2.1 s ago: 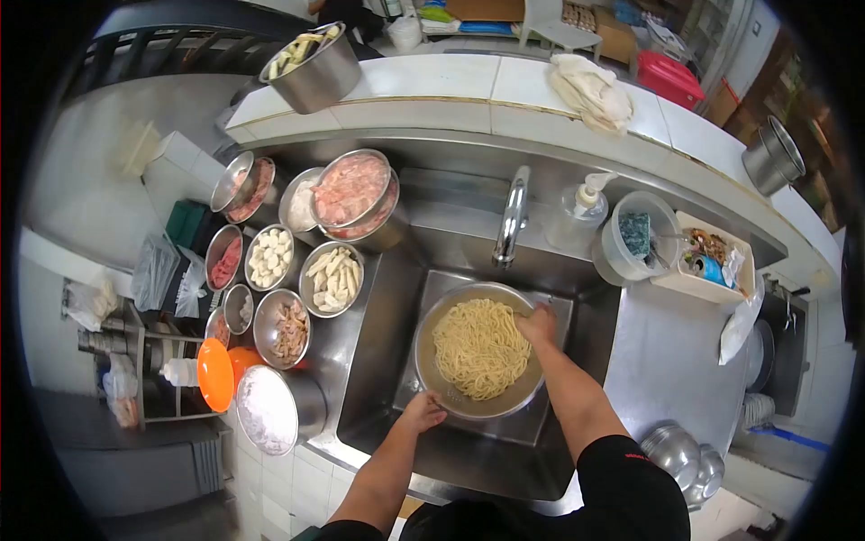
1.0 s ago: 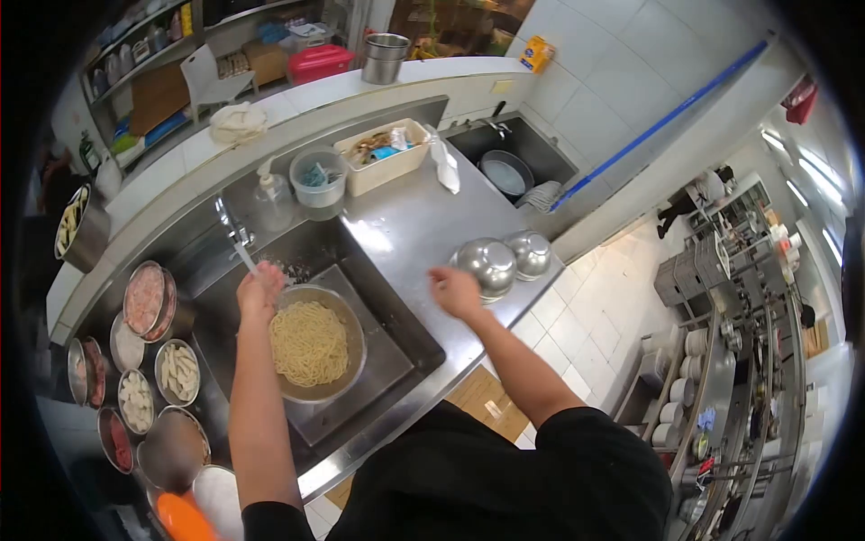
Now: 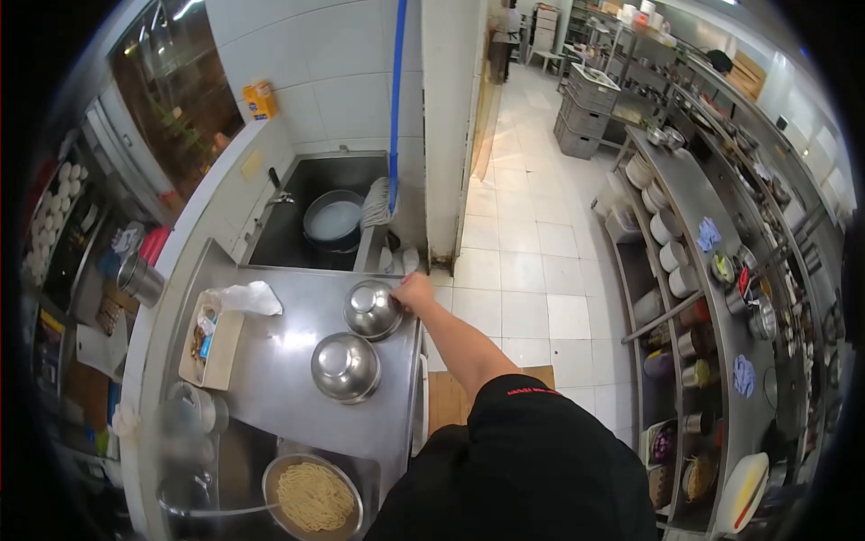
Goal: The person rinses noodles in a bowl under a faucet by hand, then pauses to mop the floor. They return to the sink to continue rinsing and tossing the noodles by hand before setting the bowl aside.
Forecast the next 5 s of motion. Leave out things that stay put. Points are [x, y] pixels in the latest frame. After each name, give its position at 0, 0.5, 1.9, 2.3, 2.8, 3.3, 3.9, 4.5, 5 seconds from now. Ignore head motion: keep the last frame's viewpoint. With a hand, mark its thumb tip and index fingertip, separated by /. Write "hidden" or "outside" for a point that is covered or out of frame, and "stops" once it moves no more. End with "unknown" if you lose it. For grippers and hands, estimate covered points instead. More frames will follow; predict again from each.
small steel bowl: [372, 307] [360, 288] [305, 518] [305, 518] [303, 497] stops
blue-handled string mop: [396, 101] [396, 101] [396, 101] [396, 101] [396, 101] [396, 101] [396, 101] [397, 60] [383, 48]
left hand: [341, 536]/[343, 538] [354, 540]/[348, 540] outside outside/[318, 540] [316, 497]/[293, 498] [259, 495]/[262, 495] [319, 244]/[303, 240] [404, 74]/[387, 72] [392, 87]/[386, 87]
right hand: [394, 290]/[403, 282] [380, 266]/[373, 267] [358, 531]/[353, 525] [340, 507]/[336, 502] [489, 459]/[487, 454] [554, 423]/[554, 423] [565, 299]/[563, 297] [568, 233]/[568, 234] [482, 34]/[477, 28]

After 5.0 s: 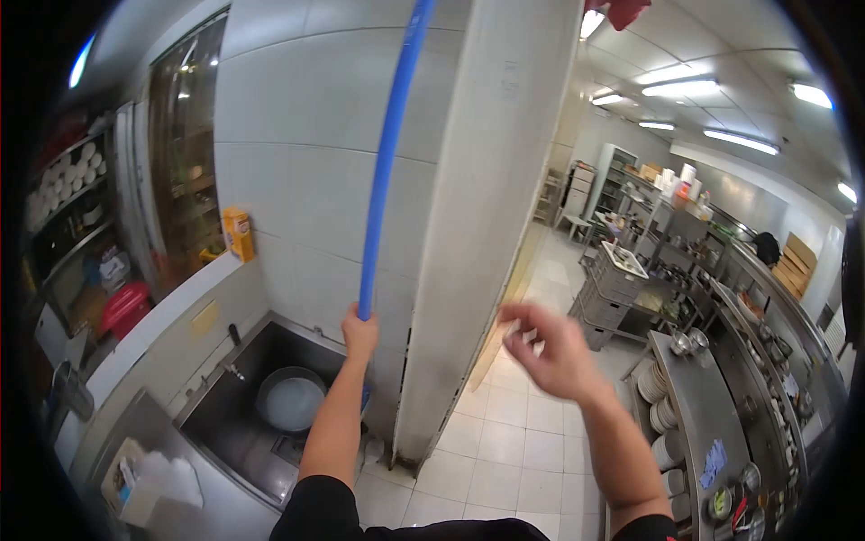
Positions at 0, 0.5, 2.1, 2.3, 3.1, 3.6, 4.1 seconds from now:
blue-handled string mop: [373, 243] [497, 384] hidden hidden [653, 342] [652, 300] [669, 296]
left hand: [371, 309]/[364, 304] [415, 399]/[409, 389] unknown
right hand: [508, 333]/[504, 307] [703, 283]/[681, 237] unknown

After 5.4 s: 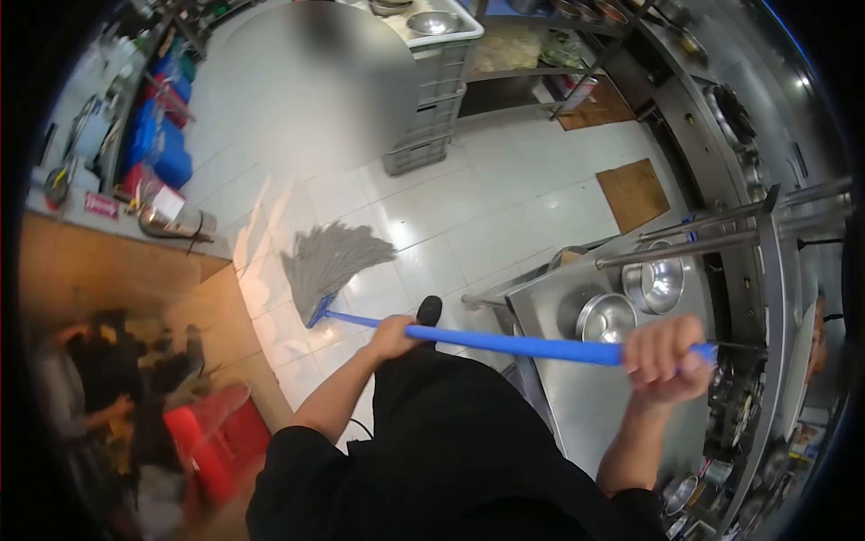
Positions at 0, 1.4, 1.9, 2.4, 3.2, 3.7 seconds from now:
blue-handled string mop: [466, 339] outside outside outside outside outside
left hand: [428, 337]/[421, 330] outside outside outside outside outside
right hand: [694, 364]/[683, 367] outside outside outside outside unknown

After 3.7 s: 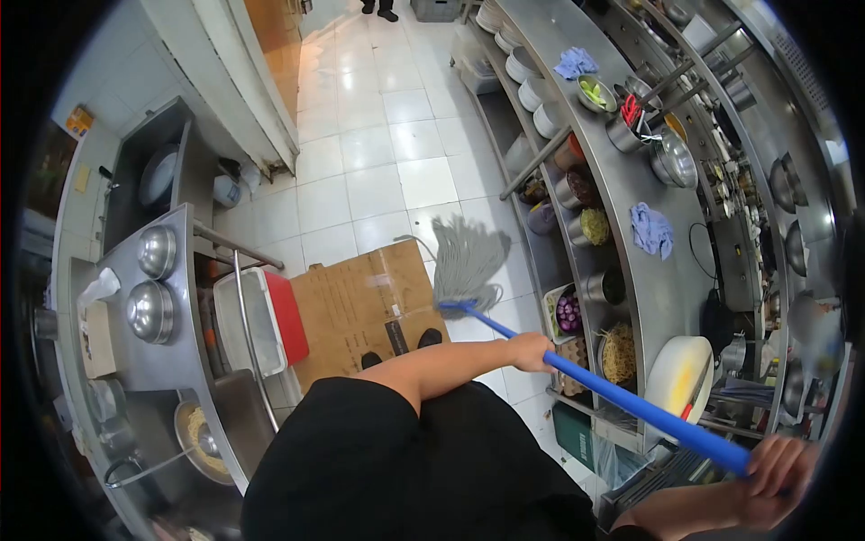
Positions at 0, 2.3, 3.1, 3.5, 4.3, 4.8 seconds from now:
blue-handled string mop: [581, 375] hidden [120, 58] [78, 212] stops
left hand: [550, 369]/[545, 358] [166, 38]/[160, 40] [137, 73]/[110, 87] [213, 155]/[210, 159] [340, 364]/[342, 352] [356, 437]/[365, 431]

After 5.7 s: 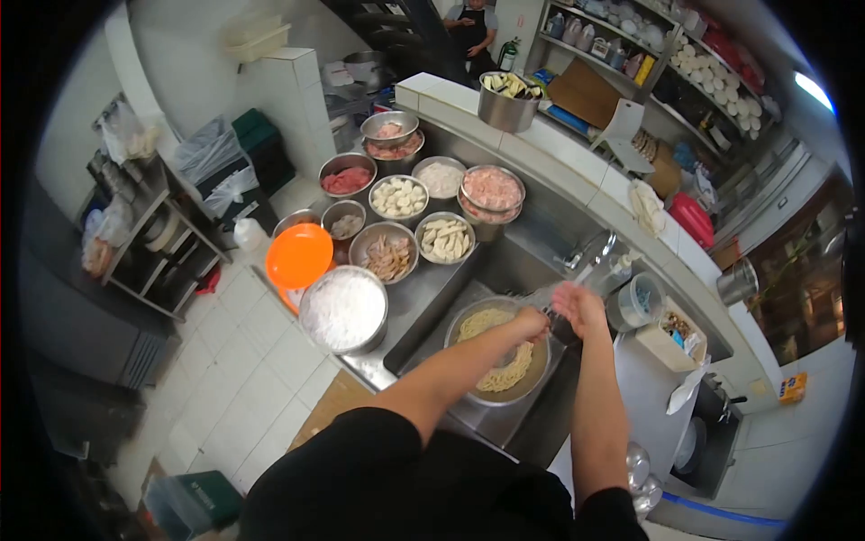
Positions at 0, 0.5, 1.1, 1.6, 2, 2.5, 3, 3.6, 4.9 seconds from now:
small steel bowl: [506, 357] [506, 357] [506, 357] [506, 357] [506, 357] [506, 357] [496, 344] [508, 331] [510, 348]
left hand: [550, 318]/[549, 322] [576, 280]/[583, 292] [520, 312]/[507, 321] [424, 355]/[437, 334] [428, 329]/[444, 308] stops
right hand: [571, 286]/[564, 280] [579, 283]/[576, 283] [531, 316]/[511, 311] [568, 287]/[552, 289] [554, 282]/[546, 288] [533, 310]/[527, 312] [512, 344]/[507, 354] [508, 332]/[512, 327] [508, 362]/[503, 358]

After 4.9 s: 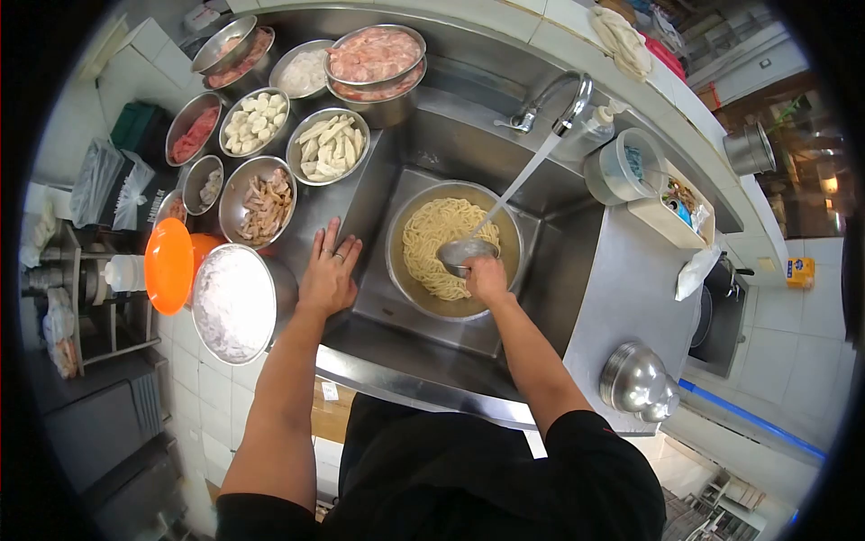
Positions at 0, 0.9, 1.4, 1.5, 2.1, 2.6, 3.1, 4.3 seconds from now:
small steel bowl: [466, 254] [463, 251] [450, 240] [451, 241] [452, 244] stops
right hand: [468, 271]/[462, 265] [455, 261]/[475, 239] [450, 246]/[446, 223] [451, 244]/[447, 219] [461, 244]/[458, 222] [476, 354]/[476, 344] [495, 370]/[500, 375] [450, 232]/[460, 235]

